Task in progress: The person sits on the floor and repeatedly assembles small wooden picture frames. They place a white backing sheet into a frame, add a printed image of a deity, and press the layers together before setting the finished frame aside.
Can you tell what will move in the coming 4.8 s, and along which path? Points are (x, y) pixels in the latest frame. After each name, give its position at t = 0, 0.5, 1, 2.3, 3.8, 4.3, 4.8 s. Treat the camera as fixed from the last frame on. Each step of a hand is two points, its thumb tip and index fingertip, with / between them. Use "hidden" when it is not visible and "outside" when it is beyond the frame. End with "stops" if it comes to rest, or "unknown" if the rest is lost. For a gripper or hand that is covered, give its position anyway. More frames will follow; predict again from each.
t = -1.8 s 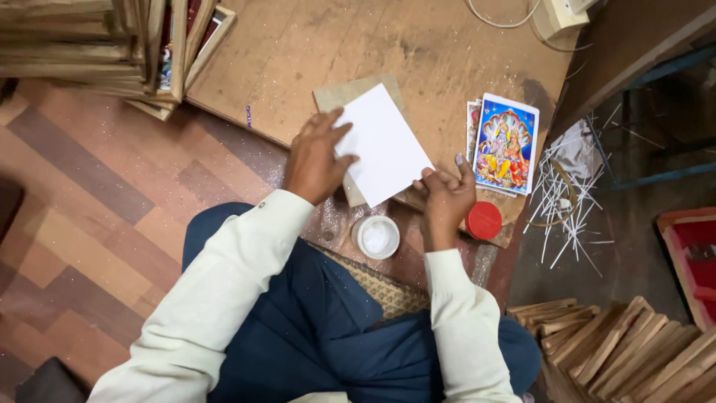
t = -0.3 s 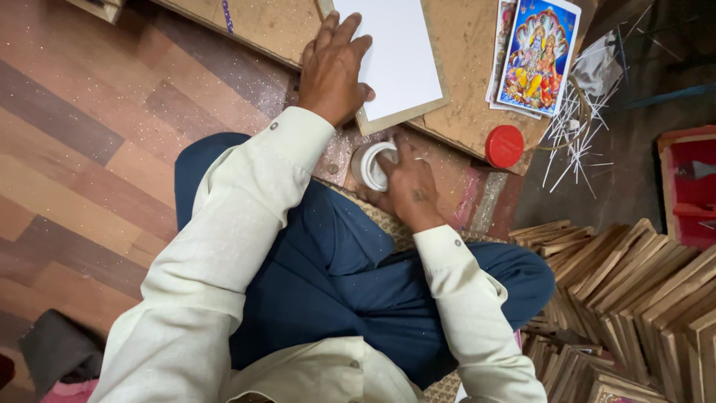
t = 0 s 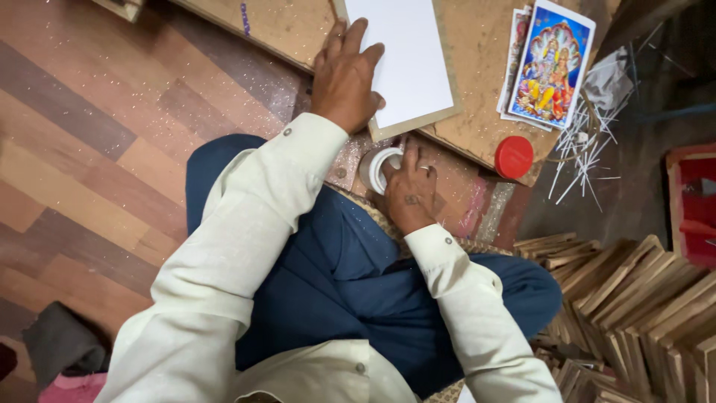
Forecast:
left hand: (377, 104)/(380, 51) (375, 102)/(376, 44) (382, 95)/(379, 51) (379, 105)/(372, 35) (383, 94)/(372, 49) (381, 96)/(371, 52) (375, 91)/(368, 55)
right hand: (370, 199)/(386, 162) (379, 196)/(392, 162) (419, 79)/(419, 60) (397, 91)/(392, 67) (395, 21)/outside (426, 38)/(426, 8) (408, 132)/(409, 110)

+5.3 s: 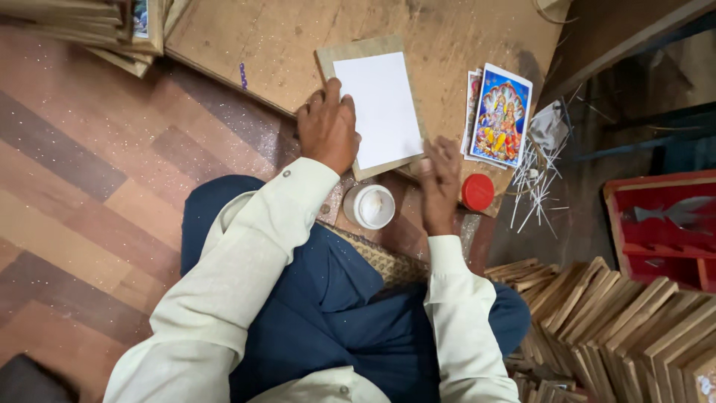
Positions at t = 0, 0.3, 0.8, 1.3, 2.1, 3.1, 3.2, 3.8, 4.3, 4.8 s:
deity print with white back: (379, 110) (378, 111) (378, 110) (493, 113) (449, 119) (372, 108) (373, 109) (371, 108) (370, 111) (365, 108)
small wooden picture frame: (374, 107) (371, 107) (372, 106) (370, 73) (367, 97) (372, 104) (371, 105) (369, 105) stops
left hand: (352, 136)/(346, 105) (354, 134)/(348, 106) (358, 129)/(348, 96) (347, 135)/(337, 126) (354, 165)/(362, 158) (364, 128)/(359, 94) (360, 127)/(357, 93) (357, 127)/(356, 89) (364, 150)/(361, 93) (356, 143)/(359, 88)
right hand: (420, 163)/(418, 146) (406, 166)/(410, 149) (367, 186)/(386, 150) (505, 156)/(517, 147) (467, 125)/(464, 102) (390, 146)/(389, 157) (386, 148)/(387, 156) (377, 175)/(383, 168) (392, 179)/(428, 143) (391, 174)/(418, 134)

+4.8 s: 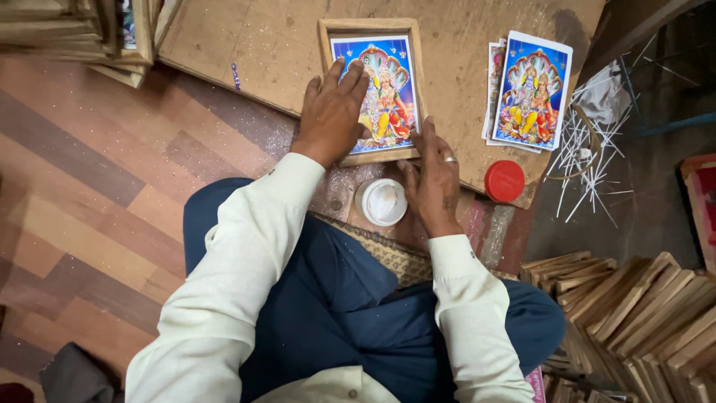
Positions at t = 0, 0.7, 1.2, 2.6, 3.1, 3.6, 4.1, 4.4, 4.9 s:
left hand: (368, 133)/(366, 73) (371, 135)/(364, 70) (369, 126)/(364, 69) (341, 44)/(322, 26) (389, 66)/(367, 19) (382, 30)/(364, 5) (407, 129)/(396, 60) (405, 145)/(396, 57) (400, 87)/(391, 42)
right hand: (406, 164)/(431, 119) (409, 163)/(418, 122) (410, 162)/(418, 123) (403, 161)/(419, 119) (404, 162)/(418, 120) (402, 164)/(414, 120) (392, 163)/(457, 115) (395, 163)/(448, 110) (391, 161)/(448, 111)

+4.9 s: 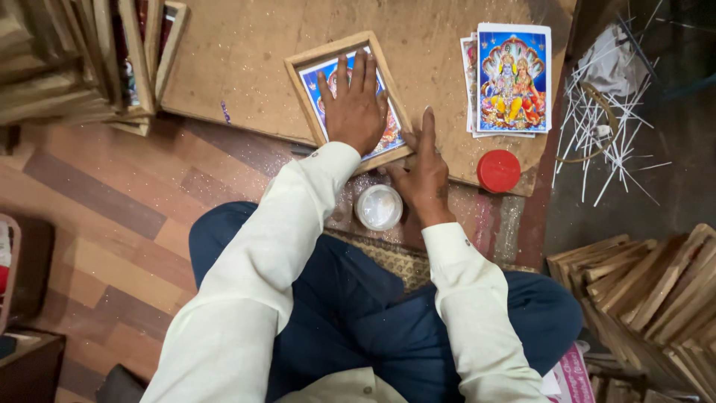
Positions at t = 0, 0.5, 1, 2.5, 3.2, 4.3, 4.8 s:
left hand: (385, 96)/(369, 56) (350, 160)/(357, 69) (381, 100)/(365, 57) (327, 97)/(325, 92) (330, 93)/(320, 75) (388, 88)/(345, 51) (338, 142)/(320, 138)
right hand: (388, 168)/(434, 111) (385, 162)/(430, 111) (383, 158)/(406, 105) (338, 127)/(376, 43) (397, 147)/(436, 55) (388, 145)/(437, 67) (393, 127)/(440, 70)

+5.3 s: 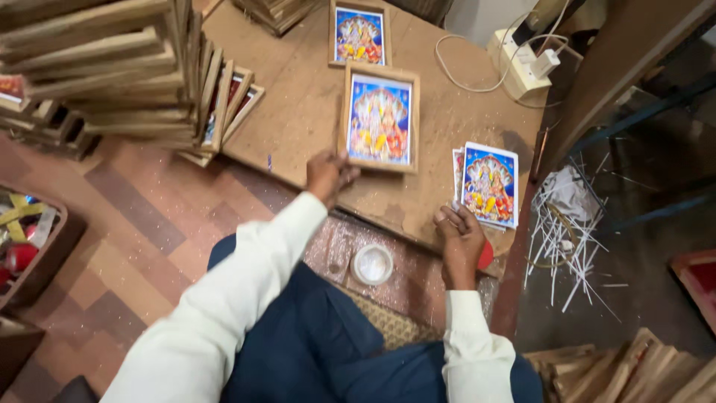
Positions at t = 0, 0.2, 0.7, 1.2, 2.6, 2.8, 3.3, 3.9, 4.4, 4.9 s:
deity print with white back: (379, 120) (378, 60) (366, 43) (366, 43) (366, 43) hidden hidden hidden hidden hidden
small wooden picture frame: (379, 118) (380, 55) (372, 43) (372, 43) (372, 43) (372, 43) hidden hidden hidden hidden
deity print with white back: (489, 186) (489, 186) (489, 186) (489, 186) (489, 186) (492, 187) (481, 172) (387, 186) stops
left hand: (347, 150)/(351, 153) (348, 77)/(350, 82) unknown
right hand: (440, 217)/(454, 204) (428, 215)/(441, 201) (407, 228)/(420, 208) (437, 212)/(486, 194) (453, 223)/(498, 201) (460, 225)/(489, 203) (479, 210)/(493, 189) (419, 222)/(453, 209) (425, 219)/(426, 203) (377, 299)/(381, 264)

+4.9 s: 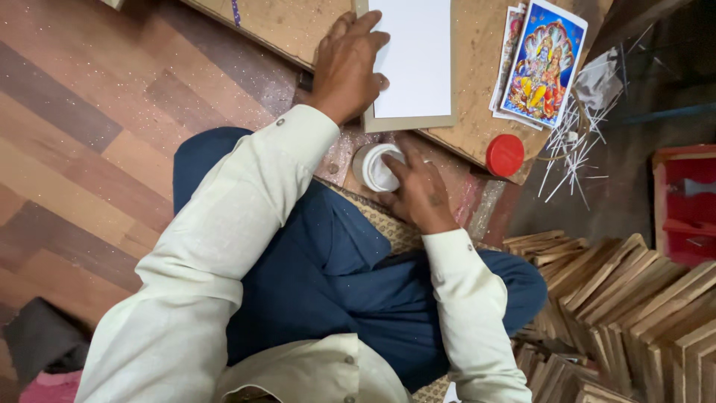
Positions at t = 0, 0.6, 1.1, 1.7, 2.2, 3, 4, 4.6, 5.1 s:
left hand: (379, 81)/(384, 39) (388, 62)/(387, 27) (383, 90)/(387, 29) (382, 94)/(385, 33) (382, 94)/(384, 23) (383, 96)/(386, 22) (384, 84)/(385, 45) (382, 78)/(384, 43) (381, 84)/(380, 48)
right hand: (378, 197)/(385, 158) (368, 194)/(384, 155) (428, 120)/(434, 95) (414, 83)/(418, 56) (443, 76)/(448, 55) (438, 49)/(441, 23) (410, 23)/outside (429, 64)/(436, 27) (425, 134)/(403, 105)

